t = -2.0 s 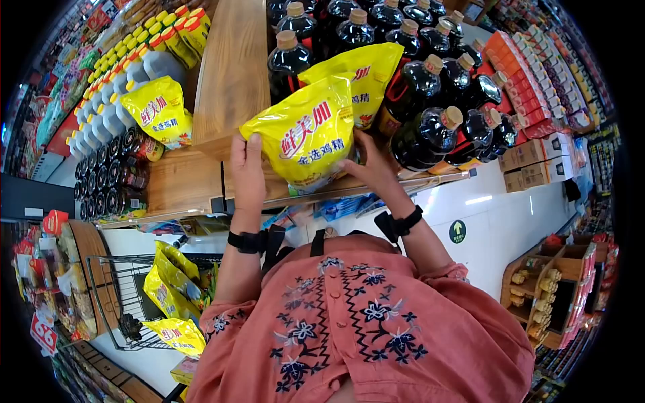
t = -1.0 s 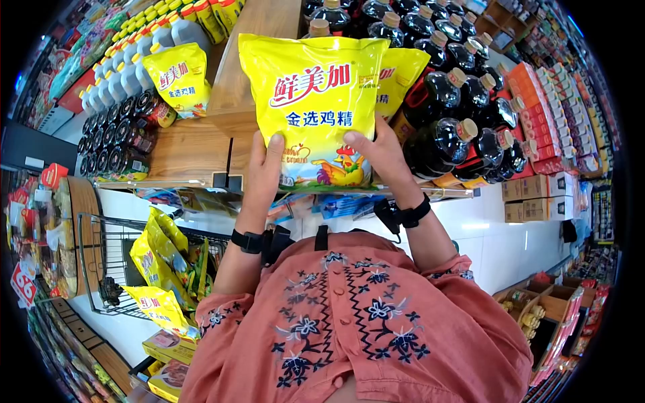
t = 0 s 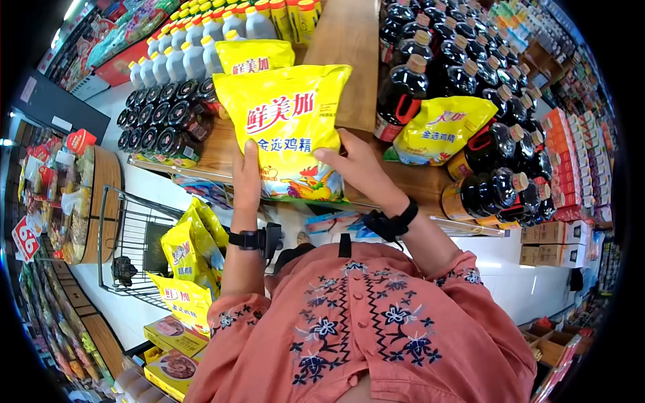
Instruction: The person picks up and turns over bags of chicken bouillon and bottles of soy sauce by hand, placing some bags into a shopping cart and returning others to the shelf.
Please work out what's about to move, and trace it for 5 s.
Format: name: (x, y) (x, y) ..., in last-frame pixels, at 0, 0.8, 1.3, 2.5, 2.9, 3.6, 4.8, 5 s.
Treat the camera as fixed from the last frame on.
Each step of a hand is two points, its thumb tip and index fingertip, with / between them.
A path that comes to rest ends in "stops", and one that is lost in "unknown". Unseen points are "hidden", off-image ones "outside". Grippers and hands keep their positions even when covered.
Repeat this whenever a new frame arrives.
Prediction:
yellow chicken bouillon bag: (285, 131) (248, 99) stops
yellow chicken bouillon bag: (441, 131) (441, 131) (441, 131) (435, 129) (430, 143) (388, 139) (369, 138) (365, 138)
left hand: (248, 142)/(254, 139) (212, 103)/(224, 102) (228, 105)/(226, 103) (425, 129)/(419, 113) (428, 148)/(426, 145) (386, 160)/(384, 150) (350, 170)/(352, 160) (353, 174)/(352, 162)
right hand: (318, 153)/(322, 142) (300, 118)/(303, 112) (306, 127)/(308, 122) (447, 189)/(440, 186) (447, 198)/(442, 195) (425, 199)/(423, 192) (430, 174)/(407, 165) (428, 174)/(406, 164)

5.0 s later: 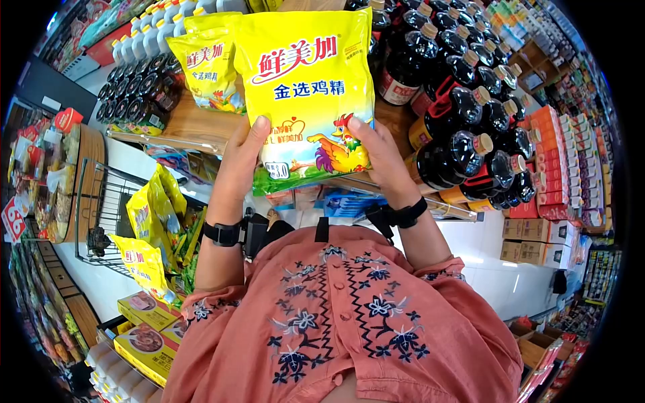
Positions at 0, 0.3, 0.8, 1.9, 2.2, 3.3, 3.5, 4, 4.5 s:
yellow chicken bouillon bag: (307, 98) (306, 101) (301, 106) (295, 100) (275, 92) (205, 83) (205, 83) (197, 89) (194, 89)
left hand: (264, 117)/(277, 112) (264, 113)/(273, 108) (251, 112)/(270, 111) (264, 120)/(271, 118) (249, 112)/(255, 106) (185, 96)/(191, 94) (179, 95)/(186, 93) (174, 98)/(183, 98) (156, 104)/(166, 101)
right hand: (353, 120)/(336, 115) (353, 118)/(335, 116) (350, 116)/(330, 117) (338, 137)/(335, 129) (313, 132)/(313, 128) (222, 123)/(233, 117) (219, 116)/(237, 115) (224, 119)/(232, 116) (353, 74)/(361, 81)

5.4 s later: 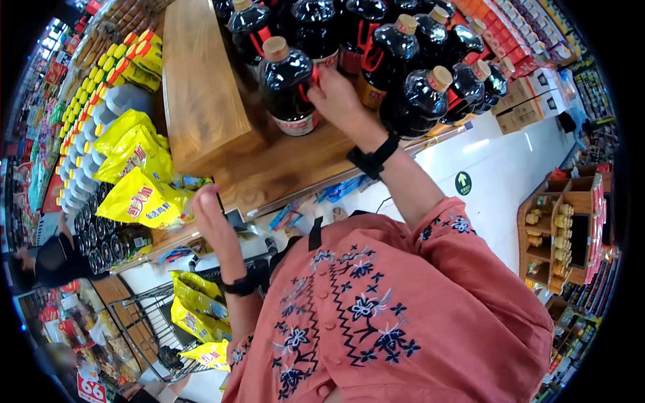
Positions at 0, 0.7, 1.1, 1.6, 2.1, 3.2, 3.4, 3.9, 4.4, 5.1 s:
dark soy sauce bottle with red handle: (288, 89) (293, 88) (307, 90) (319, 88) (336, 71) stops
left hand: (202, 196)/(212, 187) (235, 178)/(243, 175) (248, 180)/(253, 178) (304, 116)/(310, 117) (321, 96)/(329, 96) (313, 129)/(315, 133) (307, 149)/(310, 152) (280, 194)/(283, 190) (253, 263)/(258, 253) (208, 385)/(206, 376)
right hand: (311, 87)/(312, 76) (317, 77)/(312, 67) (330, 86)/(331, 78) (341, 87)/(346, 75) (355, 102)/(368, 77) (383, 171)/(381, 166) (378, 174)/(377, 170) (350, 186)/(345, 180) (305, 221)/(300, 219) (244, 299)/(244, 293)

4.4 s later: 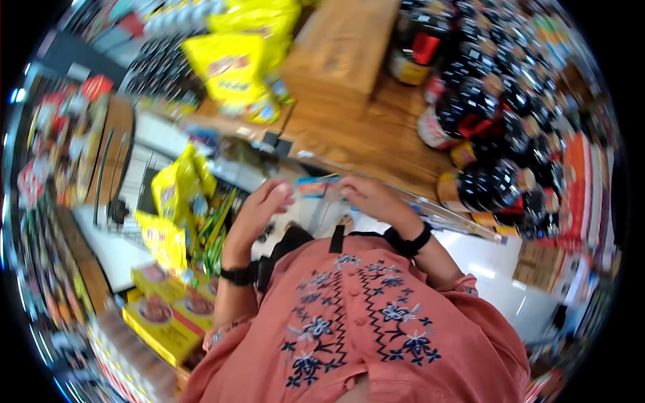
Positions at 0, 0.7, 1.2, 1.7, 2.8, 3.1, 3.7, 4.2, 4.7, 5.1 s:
yellow chicken bouillon bag: (163, 240) (159, 241) (166, 240) (152, 246) (144, 208) (147, 205) (157, 205) (171, 187) (249, 149) (311, 91)
left hand: (282, 187)/(288, 184) (133, 256)/(138, 248) (142, 237)/(148, 235) (130, 252)/(136, 250) (113, 213)/(136, 200) (116, 210)/(136, 195) (140, 217)/(149, 202) (152, 206)/(161, 191) (219, 170)/(230, 151) (280, 106)/(284, 93)
right hand: (346, 193)/(343, 189) (238, 211)/(240, 207) (185, 245)/(194, 245) (169, 240)/(177, 237) (175, 199)/(175, 194) (181, 196)/(178, 199) (175, 215)/(180, 210) (194, 225)/(202, 210) (262, 210)/(269, 183) (323, 146)/(331, 125)

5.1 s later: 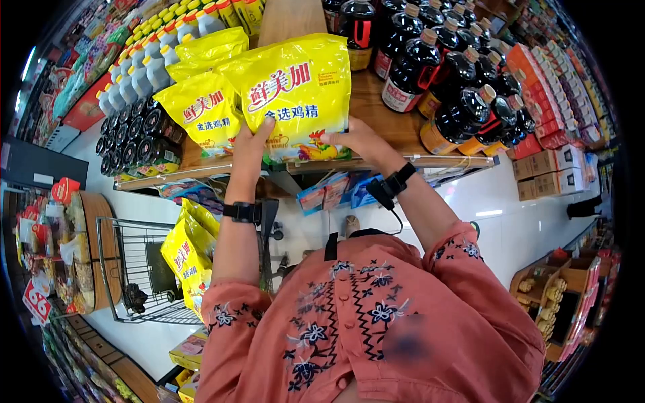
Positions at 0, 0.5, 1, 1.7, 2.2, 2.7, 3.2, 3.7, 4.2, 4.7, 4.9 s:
yellow chicken bouillon bag: (188, 258) (188, 258) (188, 258) (188, 258) (188, 258) (195, 271) (184, 276) (188, 263) (186, 260) (138, 271) (148, 290)
left hand: (272, 119)/(268, 109) (272, 112)/(269, 109) (264, 107)/(264, 111) (167, 275)/(172, 268) (190, 307)/(190, 306) (188, 289)/(196, 291) (170, 299)/(180, 291) (165, 292)/(171, 277) (174, 289)/(172, 275) (154, 286)/(159, 264) (162, 281)/(172, 260)
right hand: (322, 139)/(318, 122) (321, 128)/(319, 120) (318, 120)/(317, 113) (301, 157)/(301, 161) (227, 248)/(230, 247) (205, 273)/(213, 268) (183, 263)/(189, 258) (190, 238)/(190, 235) (199, 251)/(196, 240) (174, 303)/(149, 273) (188, 341)/(157, 318)

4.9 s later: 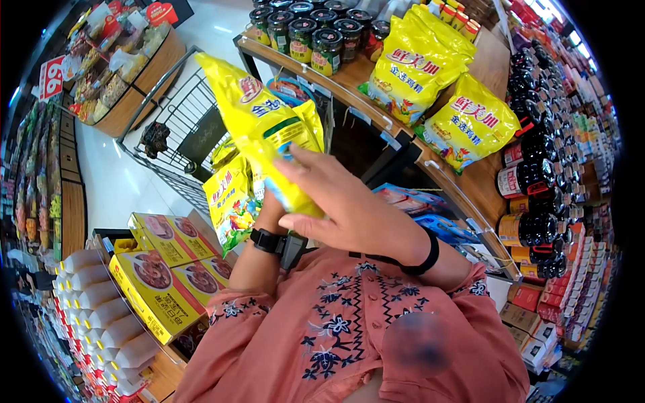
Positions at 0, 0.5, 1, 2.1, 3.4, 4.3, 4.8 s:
yellow chicken bouillon bag: (264, 131) (262, 157) (264, 157) (414, 114) (444, 131) (441, 135) (438, 134)
left hand: (282, 139)/(312, 132) (283, 144)/(327, 141) (283, 145)/(325, 143) (398, 122)/(393, 123) (439, 161)/(436, 144) (443, 158)/(438, 143) (437, 155)/(434, 139)
right hand: (292, 220)/(282, 164) (276, 253)/(254, 228) (285, 241)/(269, 235) (443, 177)/(448, 152) (489, 160)/(495, 150) (480, 148)/(488, 143) (477, 147)/(483, 142)

